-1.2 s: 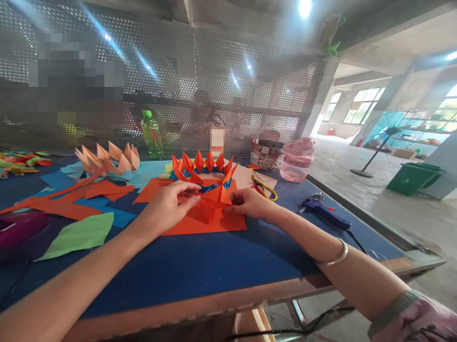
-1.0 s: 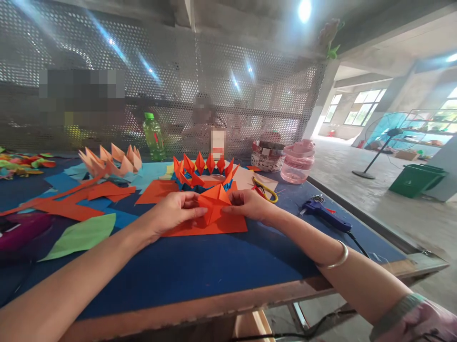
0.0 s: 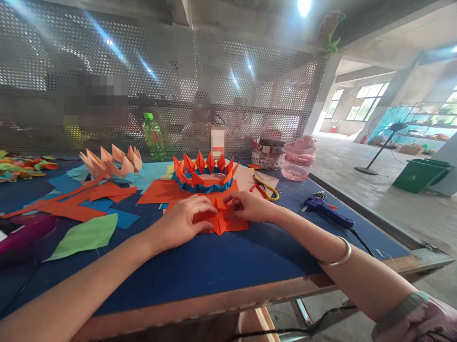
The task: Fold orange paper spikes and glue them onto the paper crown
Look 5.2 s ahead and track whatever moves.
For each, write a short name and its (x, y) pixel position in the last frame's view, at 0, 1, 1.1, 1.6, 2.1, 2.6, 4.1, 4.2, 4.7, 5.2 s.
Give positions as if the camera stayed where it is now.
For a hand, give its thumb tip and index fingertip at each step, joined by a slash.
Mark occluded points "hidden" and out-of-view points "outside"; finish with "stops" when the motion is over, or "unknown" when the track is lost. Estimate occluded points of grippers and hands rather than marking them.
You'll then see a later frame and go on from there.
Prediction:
left hand: (215, 223)/(218, 216) (211, 236)/(220, 239) (211, 237)/(221, 240) (212, 239)/(220, 242) (214, 234)/(227, 232) (216, 239)/(226, 237) (218, 240)/(222, 241) (219, 241)/(222, 242) (217, 240)/(223, 241) (214, 220)/(216, 223)
right hand: (232, 218)/(222, 207) (220, 224)/(225, 221) (220, 224)/(225, 222) (221, 223)/(225, 221) (222, 223)/(226, 222) (223, 223)/(226, 221) (233, 217)/(228, 213) (234, 216)/(228, 213) (231, 215)/(226, 210) (223, 232)/(222, 227)

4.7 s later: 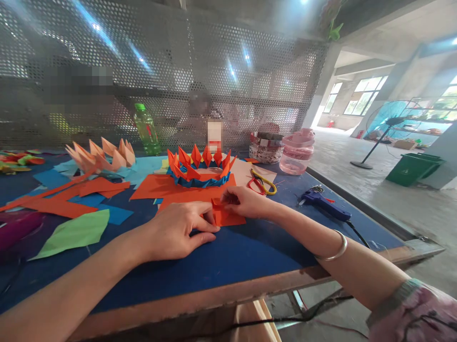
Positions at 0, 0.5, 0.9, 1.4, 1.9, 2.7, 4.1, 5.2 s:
left hand: (213, 236)/(220, 236) (210, 215)/(212, 218) (211, 217)/(213, 217) (213, 215)/(206, 221) (212, 216)/(207, 222) (212, 214)/(209, 221) (210, 218)/(202, 217) (221, 227)/(208, 222)
right hand: (228, 210)/(223, 205) (220, 227)/(219, 222) (220, 226)/(218, 221) (219, 227)/(218, 221) (218, 227)/(219, 222) (212, 231)/(220, 221) (212, 231)/(221, 220) (216, 199)/(224, 207)

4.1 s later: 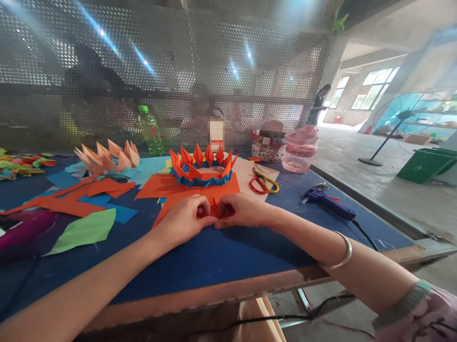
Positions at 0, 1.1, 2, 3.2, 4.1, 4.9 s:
left hand: (211, 216)/(204, 215) (223, 226)/(210, 220) (212, 202)/(210, 199) (202, 208)/(207, 199) (202, 230)/(211, 230) (201, 224)/(209, 229)
right hand: (213, 229)/(222, 219) (217, 198)/(225, 205) (220, 208)/(222, 206) (234, 201)/(221, 206) (220, 228)/(218, 224) (220, 221)/(226, 223)

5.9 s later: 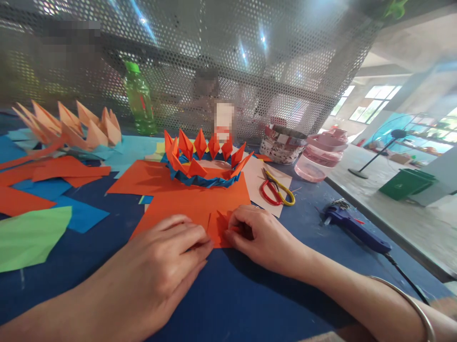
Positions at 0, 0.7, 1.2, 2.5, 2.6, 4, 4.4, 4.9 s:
folded orange paper spike: (219, 228) (222, 227) (223, 227) (227, 227) (227, 227) (212, 235) (217, 235) (219, 240)
left hand: (205, 255)/(220, 261) (205, 260)/(214, 261) (206, 258)/(216, 257) (206, 257)/(215, 258) (207, 255)/(215, 259) (191, 237)/(198, 234) (207, 248)/(215, 241) (212, 260)/(218, 258)
right hand: (235, 234)/(238, 238) (236, 233)/(237, 224) (243, 229)/(237, 218) (245, 213)/(235, 210) (246, 207)/(237, 208) (220, 256)/(226, 229) (226, 237)/(225, 240) (228, 239)/(224, 247)

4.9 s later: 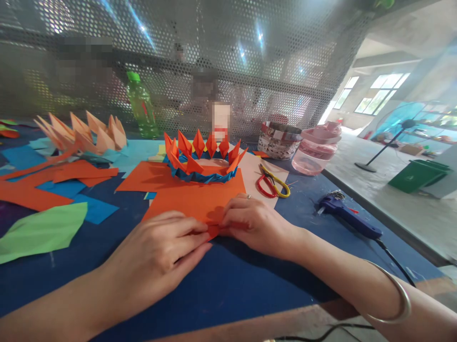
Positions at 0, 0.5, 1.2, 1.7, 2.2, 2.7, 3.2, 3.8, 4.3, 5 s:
left hand: (207, 243)/(214, 243) (208, 239)/(210, 233) (204, 223)/(199, 233) (204, 223)/(198, 231) (202, 222)/(197, 231) (204, 221)/(197, 231) (201, 221)/(191, 227) (185, 232)/(205, 232) (186, 250)/(188, 256) (189, 245)/(203, 248)
right hand: (222, 227)/(219, 234) (221, 229)/(220, 233) (220, 222)/(224, 224) (223, 219)/(227, 222) (222, 218)/(227, 222) (227, 219)/(213, 218) (234, 226)/(211, 236) stops

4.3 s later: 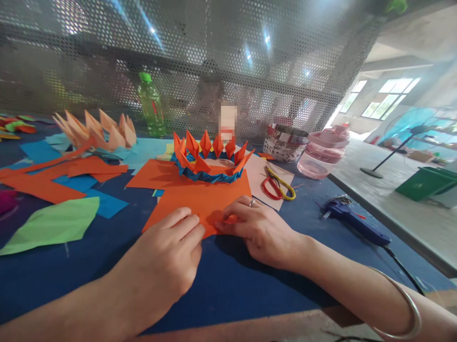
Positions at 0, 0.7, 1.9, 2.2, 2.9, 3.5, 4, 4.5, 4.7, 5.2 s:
folded orange paper spike: (211, 225) (213, 225) (212, 222) (208, 225) (221, 211) (222, 220) (216, 223) stops
left hand: (194, 247)/(195, 253) (197, 242)/(209, 246) (216, 222)/(214, 211) (212, 220)/(214, 211) (213, 210)/(224, 205) (205, 227)/(209, 235) unknown
right hand: (242, 226)/(216, 232) (241, 227)/(216, 232) (244, 221)/(236, 234) (242, 218)/(224, 223) (234, 207)/(231, 209) (236, 220)/(226, 213) (224, 230)/(223, 229) (225, 230)/(226, 232) (224, 230)/(228, 230) (223, 225)/(229, 228)

